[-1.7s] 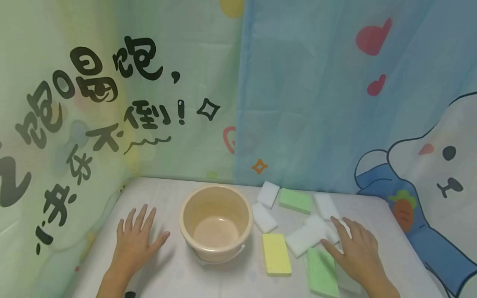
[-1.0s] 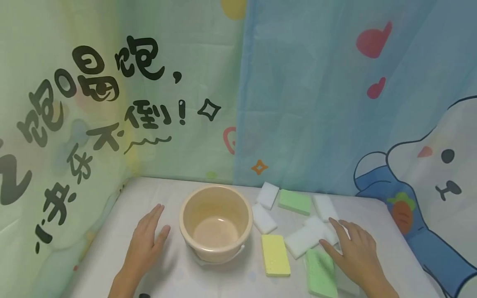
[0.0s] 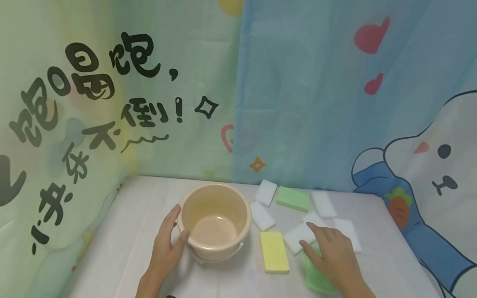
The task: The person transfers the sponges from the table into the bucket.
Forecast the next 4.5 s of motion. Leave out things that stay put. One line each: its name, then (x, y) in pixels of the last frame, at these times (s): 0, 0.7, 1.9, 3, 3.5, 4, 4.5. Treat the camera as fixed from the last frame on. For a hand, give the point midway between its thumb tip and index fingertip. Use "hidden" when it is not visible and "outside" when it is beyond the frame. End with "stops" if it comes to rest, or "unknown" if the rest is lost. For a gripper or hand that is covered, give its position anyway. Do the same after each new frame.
yellow sponge: (274, 252) (274, 252) (273, 249) (283, 230) (273, 215) (242, 211) (216, 211)
right hand: (315, 228) (290, 241) (288, 244) (298, 229) (289, 215) (262, 211) (238, 211)

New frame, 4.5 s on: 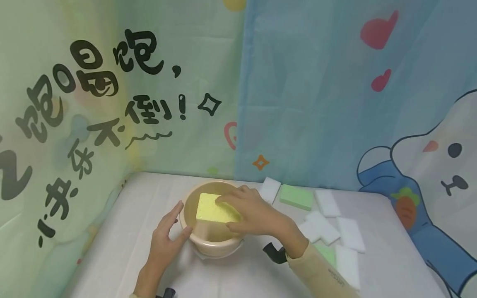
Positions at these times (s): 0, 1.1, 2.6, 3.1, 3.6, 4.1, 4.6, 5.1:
yellow sponge: (218, 209) (218, 232) stops
white sponge: (263, 215) (263, 215) (263, 215) (261, 210) (261, 210) (262, 207) (263, 199) (263, 191)
right hand: (240, 209) (236, 209) (282, 202) (275, 208) (277, 209) (280, 204) (281, 197) (281, 191)

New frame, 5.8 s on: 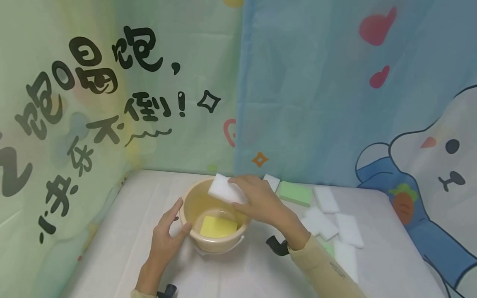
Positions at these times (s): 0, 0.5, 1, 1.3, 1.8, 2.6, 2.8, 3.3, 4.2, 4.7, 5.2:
white sponge: (226, 191) (218, 202) (221, 215) stops
white sponge: (347, 259) (347, 259) (347, 259) (347, 259) (347, 259) (347, 259) (347, 259) (346, 255) (345, 251) (329, 242) (305, 225)
right hand: (247, 190) (238, 200) (241, 198) (251, 196) (289, 204) (339, 229) (348, 236) (353, 243) (356, 243) (337, 232) (313, 217)

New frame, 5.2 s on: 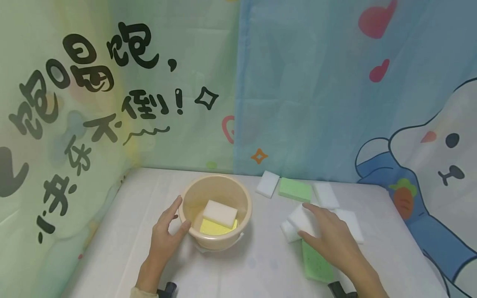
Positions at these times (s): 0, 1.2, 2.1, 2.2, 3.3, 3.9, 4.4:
white sponge: (304, 222) (220, 200) (209, 221) (212, 226) stops
green sponge: (317, 262) (317, 262) (317, 262) (317, 262) (317, 262) (317, 262) (311, 253)
right hand: (313, 213) (234, 197) (227, 204) (231, 203) (300, 211) (325, 230) (322, 241)

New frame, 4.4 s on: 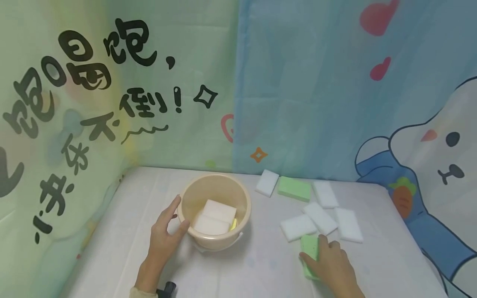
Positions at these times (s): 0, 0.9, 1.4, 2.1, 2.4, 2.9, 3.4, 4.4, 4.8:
green sponge: (312, 255) (310, 247) (299, 230) (276, 205) (262, 192) (227, 187) (211, 194) (218, 209) (218, 209)
right hand: (321, 240) (322, 236) (310, 224) (287, 201) (274, 190) (241, 185) (228, 190) (263, 187) (291, 190)

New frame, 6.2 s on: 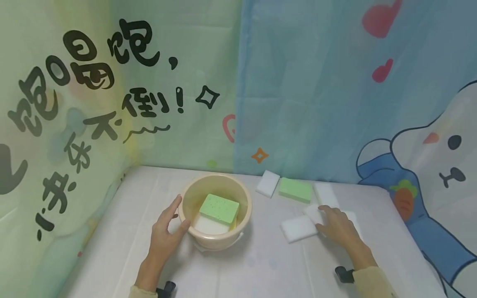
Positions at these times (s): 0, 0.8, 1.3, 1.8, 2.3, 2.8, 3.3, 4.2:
white sponge: (315, 215) (318, 214) (317, 206) (300, 199) (272, 194) (233, 196) (210, 212) (212, 224)
right hand: (329, 212) (331, 210) (330, 203) (315, 197) (289, 191) (252, 194) (229, 206) (255, 194)

